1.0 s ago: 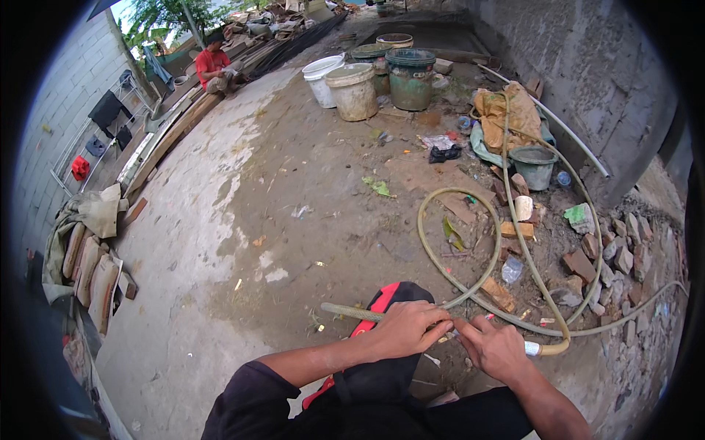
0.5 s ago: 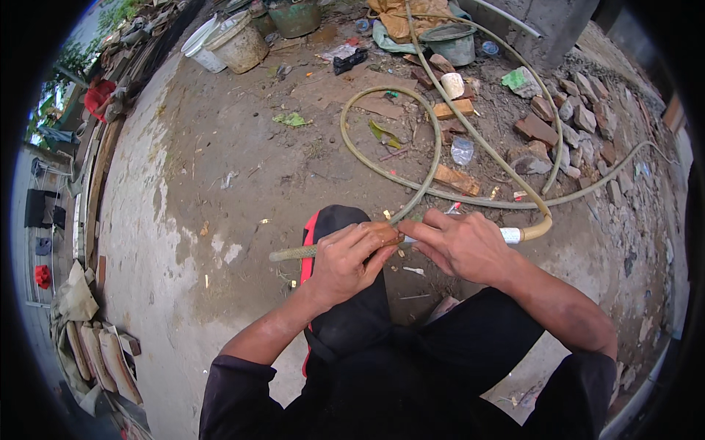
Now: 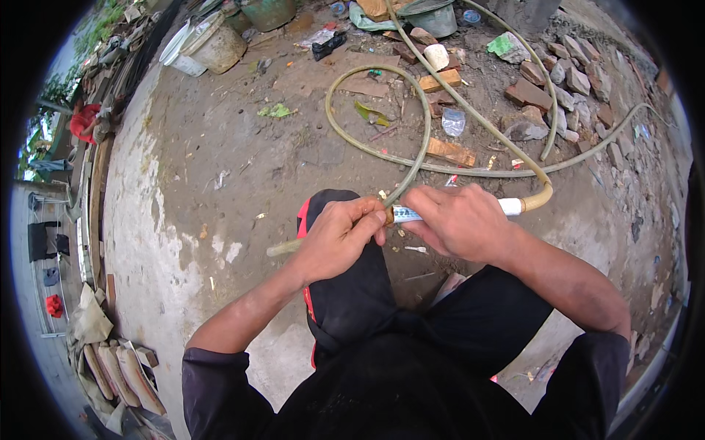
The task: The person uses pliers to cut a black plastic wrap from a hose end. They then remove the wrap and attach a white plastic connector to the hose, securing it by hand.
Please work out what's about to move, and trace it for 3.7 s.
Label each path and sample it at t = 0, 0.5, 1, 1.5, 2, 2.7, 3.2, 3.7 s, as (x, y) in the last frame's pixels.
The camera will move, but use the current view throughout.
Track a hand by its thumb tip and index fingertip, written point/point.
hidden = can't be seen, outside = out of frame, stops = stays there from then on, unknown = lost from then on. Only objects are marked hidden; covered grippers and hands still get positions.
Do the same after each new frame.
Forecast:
greenish translucent hose: (404, 185) (408, 183) (405, 182) (408, 181) (407, 182) (450, 160) (430, 244) (451, 252)
white plastic pipe connector: (456, 210) (465, 213) (466, 214) (469, 226) (472, 226) (480, 193) (503, 30) (463, 198)
yellowish hose: (507, 142) (514, 138) (512, 139) (516, 141) (523, 142) (530, 129) (588, 119) (522, 141)
left hand: (383, 215)/(381, 224) (401, 223)/(398, 243) (401, 232)/(395, 239) (400, 252)/(388, 238) (400, 251)/(389, 247) (448, 236)/(430, 205) outside/(435, 26) (406, 177)/(405, 188)
right hand: (411, 230)/(421, 209) (424, 234)/(434, 214) (425, 238)/(439, 218) (424, 245)/(439, 226) (425, 248)/(438, 231) (435, 214)/(449, 197) (504, 77)/(512, 62) (385, 257)/(365, 254)

